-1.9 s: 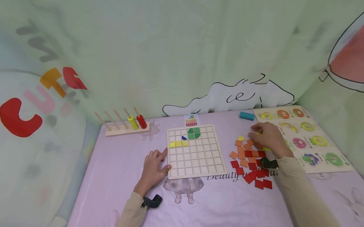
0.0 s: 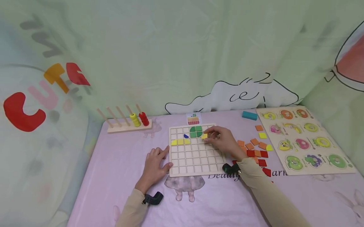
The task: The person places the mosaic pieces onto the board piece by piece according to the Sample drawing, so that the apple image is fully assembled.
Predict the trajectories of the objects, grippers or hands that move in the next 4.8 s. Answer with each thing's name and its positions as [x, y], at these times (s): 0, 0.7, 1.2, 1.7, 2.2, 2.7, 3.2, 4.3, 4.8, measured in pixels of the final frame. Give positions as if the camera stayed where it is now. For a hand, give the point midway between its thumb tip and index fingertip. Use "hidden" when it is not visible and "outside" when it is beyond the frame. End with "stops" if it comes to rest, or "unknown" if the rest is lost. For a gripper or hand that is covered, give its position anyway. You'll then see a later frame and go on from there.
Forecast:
yellow square tile: [204, 136] [195, 140] stops
right hand: [213, 137] [204, 140] [204, 140] [204, 141] [204, 140] [204, 140] [204, 140] [234, 129] [270, 135]

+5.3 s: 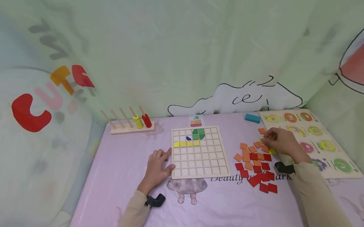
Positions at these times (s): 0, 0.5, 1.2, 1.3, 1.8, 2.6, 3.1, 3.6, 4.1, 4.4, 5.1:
yellow square tile: [263, 139] [242, 131] [206, 140] [205, 141] stops
yellow quarter-circle tile: [273, 151] [273, 151] [273, 151] [273, 151] [273, 151] [273, 151] [272, 149] [258, 136] [219, 138] [211, 141] [210, 142]
right hand: [270, 139] [251, 130] [215, 140] [214, 141] [214, 141] [268, 143] [280, 151] [264, 137] [228, 138] [219, 142] [225, 139]

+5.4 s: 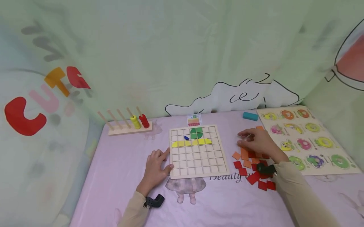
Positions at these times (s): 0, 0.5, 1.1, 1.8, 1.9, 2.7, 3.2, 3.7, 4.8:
orange square tile: hidden [243, 145] [220, 138] [207, 142] [209, 144] stops
orange square tile: [244, 151] [244, 151] hidden hidden hidden hidden hidden [243, 150] [215, 152]
right hand: [244, 139] [248, 143] [228, 138] [215, 142] [217, 143] [219, 147] [222, 147] [249, 148] [223, 151]

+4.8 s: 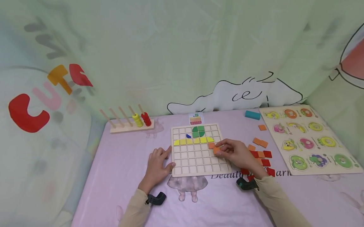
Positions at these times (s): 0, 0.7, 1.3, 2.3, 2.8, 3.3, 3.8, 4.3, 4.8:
orange square tile: [251, 148] [251, 148] hidden [223, 137] [206, 146] stops
orange square tile: [238, 154] [238, 154] [238, 154] [238, 154] hidden hidden hidden [239, 154] [232, 148]
right hand: [225, 150] [222, 152] [253, 142] [232, 137] [214, 146] [213, 146] [240, 149] [244, 154] [238, 148]

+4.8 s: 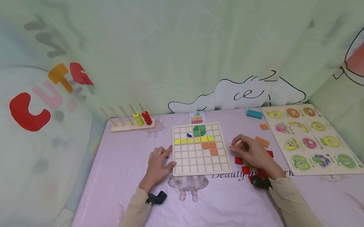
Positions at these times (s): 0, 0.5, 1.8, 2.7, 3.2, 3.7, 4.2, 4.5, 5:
orange square tile: [233, 148] [208, 151] stops
orange square tile: hidden hidden [249, 163] [234, 146] [202, 143] [198, 146] stops
right hand: [239, 147] [218, 150] [251, 157] [240, 145] [210, 143] [207, 146] [207, 147] [221, 142] [256, 155]

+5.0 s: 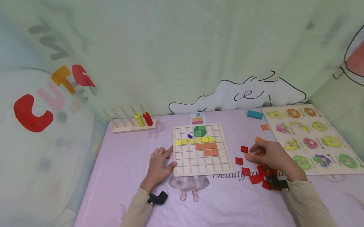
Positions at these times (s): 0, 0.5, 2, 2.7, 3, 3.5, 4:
orange square tile: [249, 156] [246, 149] [200, 153] stops
orange square tile: [259, 139] [259, 139] [259, 139] [259, 140] [259, 140] [255, 142] [239, 135]
right hand: [256, 155] [252, 151] [209, 154] [242, 142] [266, 141] [265, 142] [248, 132]

